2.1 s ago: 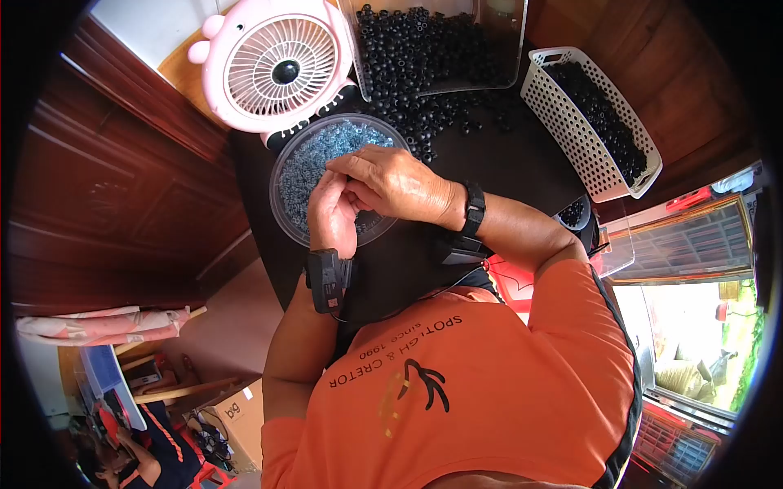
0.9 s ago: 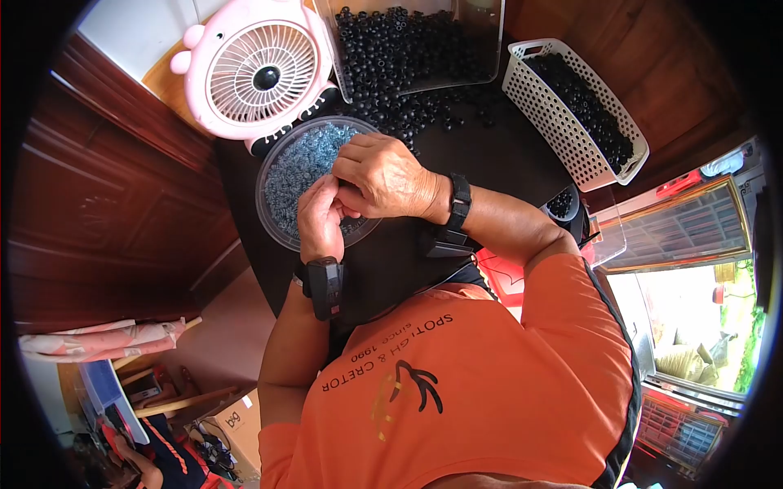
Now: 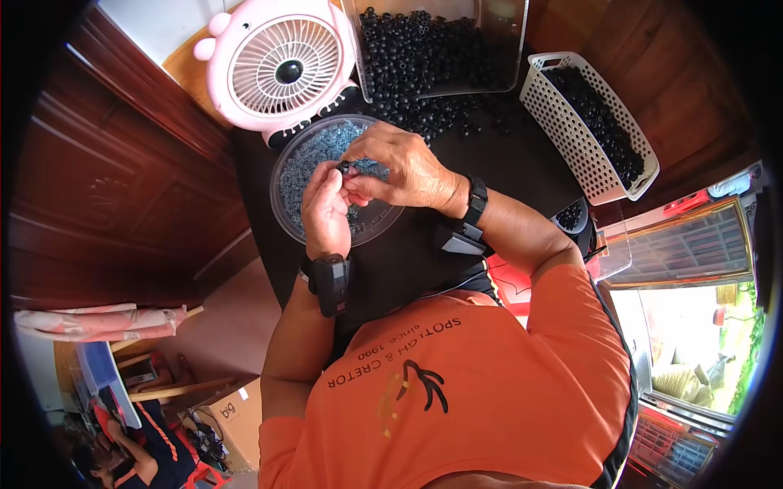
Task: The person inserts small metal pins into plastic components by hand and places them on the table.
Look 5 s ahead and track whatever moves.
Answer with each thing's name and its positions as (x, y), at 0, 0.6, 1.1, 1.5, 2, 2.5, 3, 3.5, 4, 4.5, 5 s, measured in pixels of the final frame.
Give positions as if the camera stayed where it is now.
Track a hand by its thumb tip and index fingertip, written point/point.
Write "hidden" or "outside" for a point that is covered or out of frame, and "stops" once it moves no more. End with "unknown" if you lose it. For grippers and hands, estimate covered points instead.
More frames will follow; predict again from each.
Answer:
black plastic bead: (343, 167) (346, 168) (348, 167) (345, 172) (359, 152) hidden hidden hidden hidden hidden hidden
black plastic bead: hidden hidden hidden hidden hidden hidden hidden hidden (429, 231) (421, 181) (382, 174)
left hand: (332, 169)/(349, 168) (337, 168)/(351, 172) (336, 167)/(354, 166) (333, 168)/(350, 180) (340, 169)/(359, 177) (333, 167)/(350, 167) (294, 165)/(311, 161) (294, 162)/(310, 161) (305, 164)/(322, 162) (324, 165)/(341, 167) (356, 171)/(372, 169)
right hand: (358, 183)/(353, 157) (357, 182)/(349, 161) (353, 184)/(351, 157) (353, 189)/(350, 164) (370, 162)/(378, 145) (487, 38)/(492, 30) (369, 170)/(369, 165) (399, 159)/(400, 150) (430, 238)/(437, 226) (430, 192)/(422, 174) (369, 194)/(345, 177)

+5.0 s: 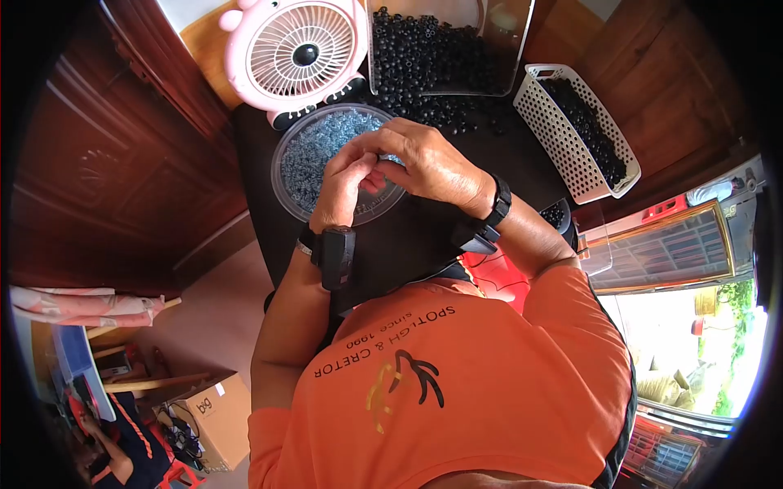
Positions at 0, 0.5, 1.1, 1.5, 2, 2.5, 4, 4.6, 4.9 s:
black plastic bead: (391, 154) (349, 142) (307, 139) (306, 138) (311, 140) (346, 147) (362, 151) (353, 150) (345, 150)
left hand: (368, 149)/(381, 150) (338, 139)/(353, 136) (298, 139)/(311, 142) (296, 139)/(309, 142) (304, 139)/(316, 143) (335, 145)/(347, 149) (359, 146)/(366, 156) (347, 145)/(357, 153) (339, 146)/(348, 154)
right hand: (382, 168)/(363, 147) (356, 152)/(346, 134) (358, 189)/(354, 184) (365, 178)/(363, 171) (365, 178)/(363, 171) (362, 150)/(359, 144) (357, 136)/(369, 164) (356, 145)/(359, 160) (354, 149)/(358, 159)

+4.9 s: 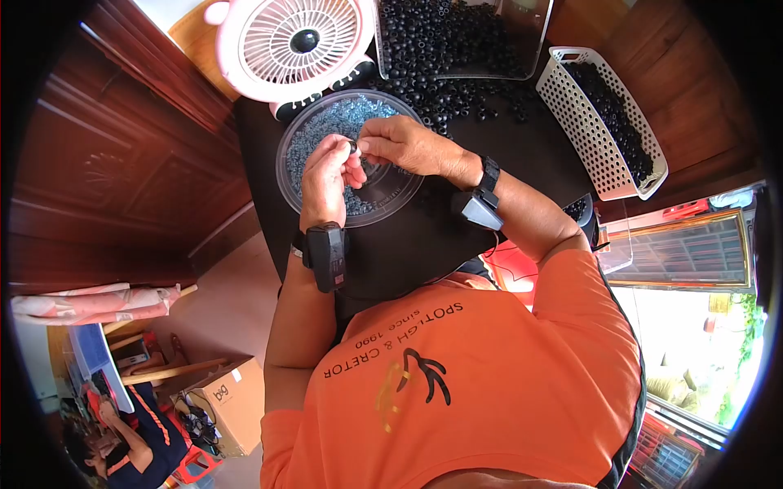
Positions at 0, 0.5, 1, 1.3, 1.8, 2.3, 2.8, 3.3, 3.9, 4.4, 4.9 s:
black plastic bead: (351, 145) (367, 149) (347, 144) (347, 142) (349, 142) (348, 142) (351, 142) (353, 142) hidden hidden hidden
left hand: (344, 142)/(355, 151) (361, 144)/(371, 153) (338, 139)/(349, 148) stops

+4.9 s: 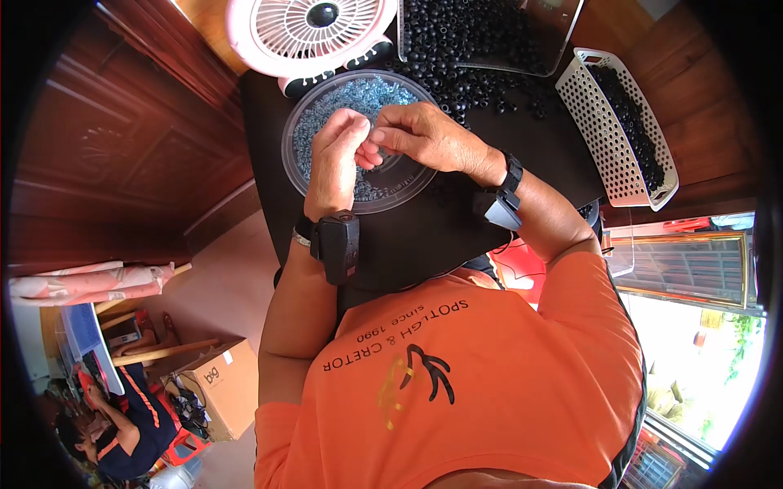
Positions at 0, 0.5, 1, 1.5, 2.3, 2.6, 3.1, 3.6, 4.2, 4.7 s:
black plastic bead: hidden (367, 123) (364, 121) (361, 120) (327, 113) (326, 113) (323, 112) (320, 112) (329, 114) (369, 123)
right hand: (375, 137)/(383, 141) (375, 133)/(380, 145) (376, 130)/(383, 144) (384, 120)/(390, 132) (405, 102)/(403, 91) (393, 123)/(384, 112) (401, 114)/(395, 108) (396, 154)/(390, 146) (387, 133)/(384, 123) (389, 111)/(379, 108)

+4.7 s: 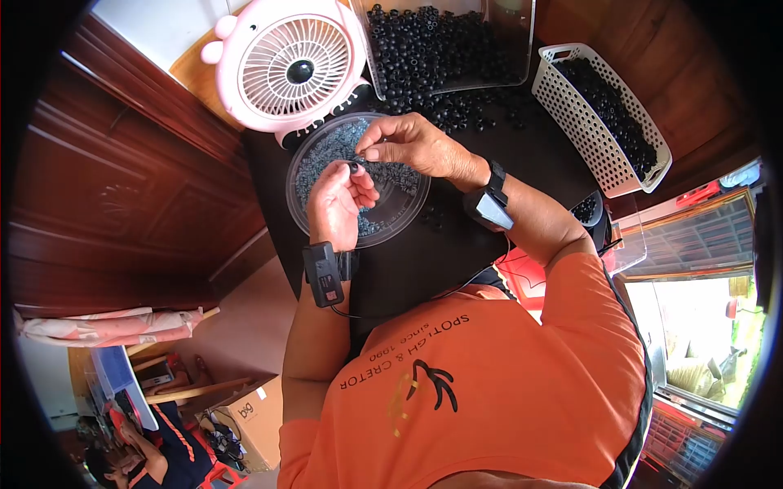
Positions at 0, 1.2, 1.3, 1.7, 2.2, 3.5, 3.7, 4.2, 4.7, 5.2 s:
black plastic bead: (354, 167) (352, 167) (346, 167) (343, 167) (352, 168) (377, 177) (374, 176) (375, 174) (380, 172) (382, 174)
small bluish pin: (361, 156) (397, 99) (400, 94) hidden hidden hidden hidden hidden hidden hidden
left hand: (341, 164)/(353, 171) (340, 168)/(357, 170) (335, 167)/(351, 171) (333, 164)/(347, 170) (342, 166)/(355, 172) (366, 170)/(381, 175) (362, 170)/(378, 175) (361, 169)/(375, 175) (373, 172)/(384, 177) (372, 174)/(381, 174)
right hand: (367, 155)/(359, 153) (391, 133)/(384, 124) (411, 102)/(405, 95) (461, 147)/(457, 138) (446, 147)/(445, 139) (386, 172)/(384, 167) (385, 175)/(379, 164) (385, 188)/(378, 162) (393, 172)/(391, 167) (391, 190)/(390, 165)

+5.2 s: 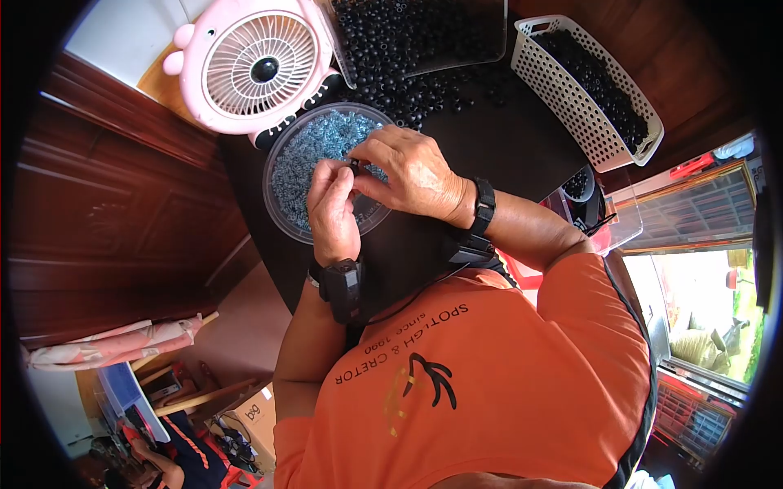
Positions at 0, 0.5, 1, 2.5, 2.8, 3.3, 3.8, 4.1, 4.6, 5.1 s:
black plastic bead: (352, 166) (358, 172) hidden (360, 254) (358, 253) (347, 246) (355, 253) (357, 246) (346, 239) (354, 244)
left hand: (341, 167)/(352, 167) (350, 172)/(355, 178) (352, 170)/(357, 177) (346, 261)/(366, 226) (343, 258)/(360, 239) (328, 248)/(349, 232) (332, 247)/(365, 241) (347, 250)/(366, 240) (332, 244)/(349, 235) (334, 251)/(356, 238)
right hand: (363, 182)/(359, 157) (370, 181)/(370, 167) (377, 192)/(388, 179) (370, 273)/(359, 244) (369, 269)/(365, 247) (365, 267)/(357, 235) (372, 255)/(365, 241) (373, 249)/(374, 237) (366, 252)/(361, 231) (366, 263)/(354, 237)

